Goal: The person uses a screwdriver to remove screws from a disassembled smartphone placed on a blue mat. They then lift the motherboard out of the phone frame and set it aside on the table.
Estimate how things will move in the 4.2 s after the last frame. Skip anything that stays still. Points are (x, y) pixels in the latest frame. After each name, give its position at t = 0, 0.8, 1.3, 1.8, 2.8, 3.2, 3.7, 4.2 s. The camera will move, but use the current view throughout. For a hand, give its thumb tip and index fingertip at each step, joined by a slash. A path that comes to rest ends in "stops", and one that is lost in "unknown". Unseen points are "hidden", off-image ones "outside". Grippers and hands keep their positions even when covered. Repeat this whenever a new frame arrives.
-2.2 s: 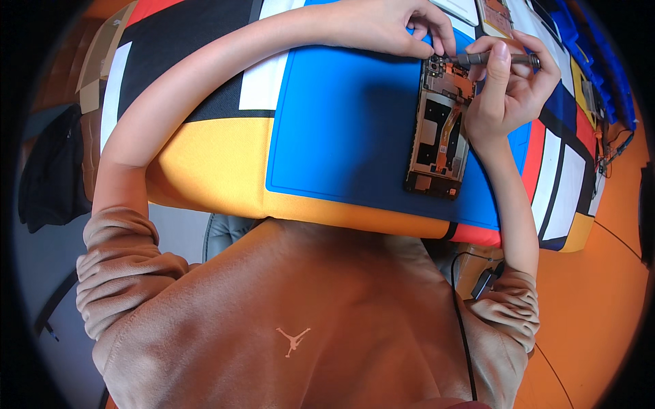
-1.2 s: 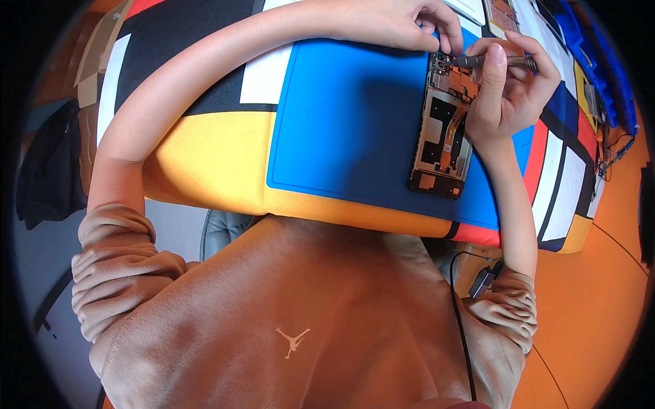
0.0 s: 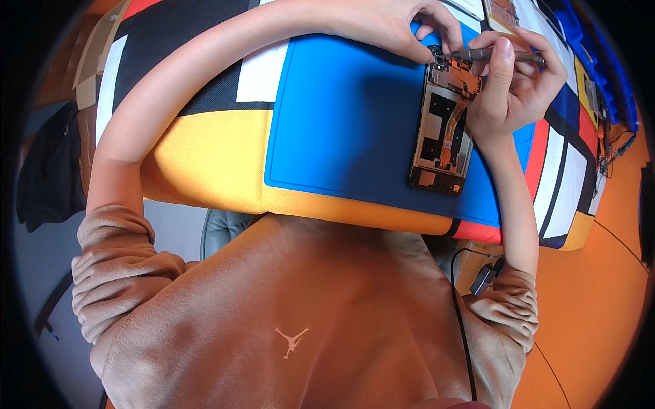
gray metal precision screwdriver: (494, 55) (502, 52) (501, 52) (494, 53) (488, 40) (481, 45) (489, 43) (482, 40)
left hand: (422, 60)/(447, 52) (441, 62)/(450, 50) (435, 51)/(457, 48) (428, 39)/(457, 44) (436, 39)/(455, 46) (436, 39)/(452, 45) stops
right hand: (501, 42)/(521, 32) (518, 43)/(538, 34) (514, 43)/(534, 33) (501, 43)/(521, 29) (474, 41)/(490, 18) (458, 40)/(479, 23) (472, 28)/(497, 19) (475, 27)/(496, 26)

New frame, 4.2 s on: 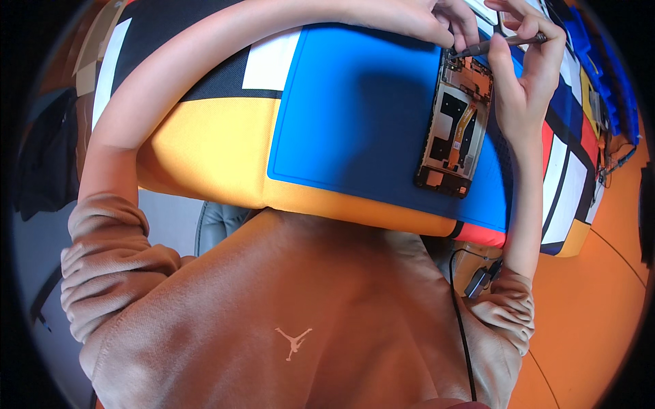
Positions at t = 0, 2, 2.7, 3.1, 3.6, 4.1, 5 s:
disassembled smartphone: (455, 125) (441, 123) (433, 115) (433, 116) (445, 120) (422, 119) (417, 83)
gray metal precision screwdriver: (497, 44) hidden (512, 46) (551, 80) (543, 74) (543, 73) (525, 81)
left hand: (450, 43)/(463, 50) (428, 49)/(436, 37) (419, 51)/(438, 48) (419, 52)/(438, 50) (405, 93)/(471, 79) (379, 161)/(455, 101) (445, 54)/(432, 32)
right hand: (490, 31)/(512, 32) (451, 31)/(474, 36) (514, 36)/(519, 34) (577, 75)/(573, 69) (560, 68)/(555, 60) (558, 65)/(554, 59) (539, 62)/(542, 60)

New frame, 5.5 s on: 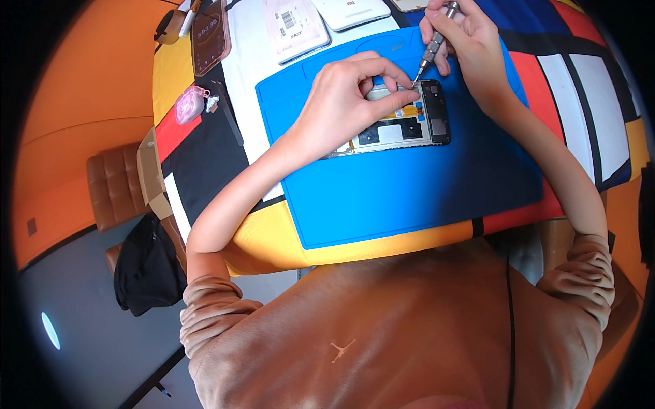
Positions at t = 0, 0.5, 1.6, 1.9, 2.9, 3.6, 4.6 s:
gray metal precision screwdriver: (435, 42) (435, 44) (461, 46) (452, 53) (440, 43) (444, 52) (445, 55)
left hand: (410, 103)/(404, 89) (409, 99)/(404, 93) (408, 102)/(408, 85) (402, 97)/(409, 83) (401, 97)/(408, 83) (406, 103)/(417, 93) (408, 100)/(417, 92)
right hand: (428, 11)/(429, 11) (429, 11)/(430, 10) (451, 16)/(448, 9) (446, 25)/(443, 22) (421, 35)/(418, 30) (422, 56)/(456, 60) (424, 47)/(454, 53)

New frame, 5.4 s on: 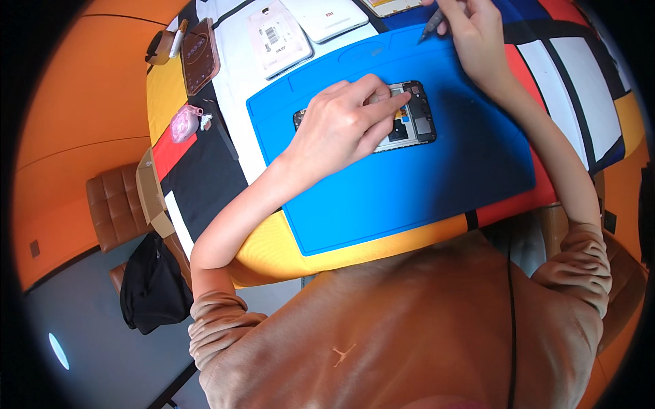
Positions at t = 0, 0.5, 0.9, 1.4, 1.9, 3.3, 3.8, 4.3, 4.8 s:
gray metal precision screwdriver: (438, 15) (428, 38) (425, 44) (425, 53) (427, 54) (439, 48) (443, 40) stops
left hand: (389, 113)/(409, 97) (392, 98)/(391, 83) (392, 102)/(387, 93) (395, 106)/(385, 101) (395, 107)/(384, 102) (402, 107)/(391, 90) (391, 103)/(393, 87) stops
right hand: outside (428, 8)/(429, 11) (425, 18)/(426, 19) (421, 31)/(424, 30) (426, 26)/(427, 30) (434, 19)/(438, 23) (436, 13)/(433, 18) stops

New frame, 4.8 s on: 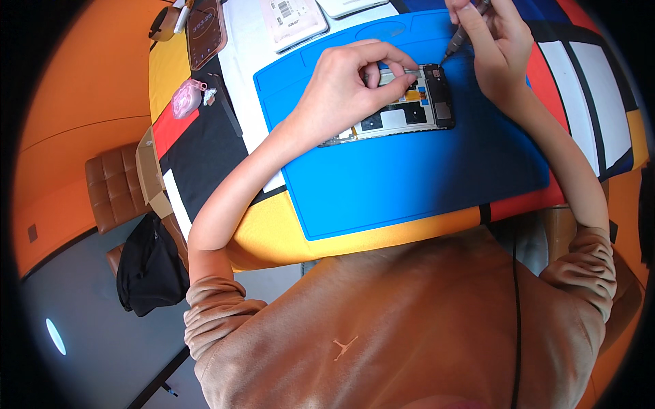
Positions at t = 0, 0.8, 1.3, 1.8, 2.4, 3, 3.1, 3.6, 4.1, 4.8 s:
gray metal precision screwdriver: (466, 28) (451, 26) (454, 28) (453, 32) (466, 30) (477, 40) stops
left hand: (408, 82)/(412, 71) (419, 104)/(437, 88) (423, 110)/(443, 87) (428, 110)/(436, 88) (426, 109)/(447, 89) (431, 102)/(450, 86) (430, 99)/(450, 85) stops
right hand: (460, 2)/(455, 5) (442, 23)/(452, 20) (444, 20)/(458, 16) (440, 19)/(463, 16) (461, 26)/(459, 10) (475, 48)/(472, 34) (470, 50)/(460, 34) (470, 47)/(482, 29) (474, 43)/(490, 30) (477, 45)/(474, 35)

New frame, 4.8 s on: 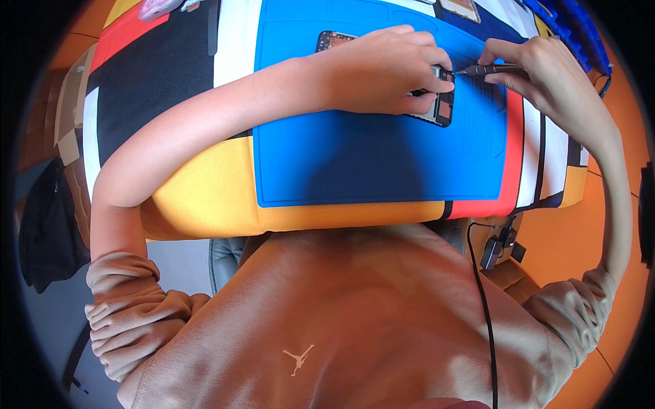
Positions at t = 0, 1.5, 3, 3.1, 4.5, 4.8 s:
gray metal precision screwdriver: (496, 70) (494, 64) (472, 60) (474, 61) (493, 60) (489, 57)
left hand: (426, 95)/(445, 91) (430, 94)/(444, 89) (413, 90)/(442, 86) stops
right hand: (494, 75)/(494, 67) (480, 72)/(490, 70) (478, 70)/(494, 65) (474, 69)/(494, 65) (487, 77)/(491, 66) (482, 74)/(487, 63)

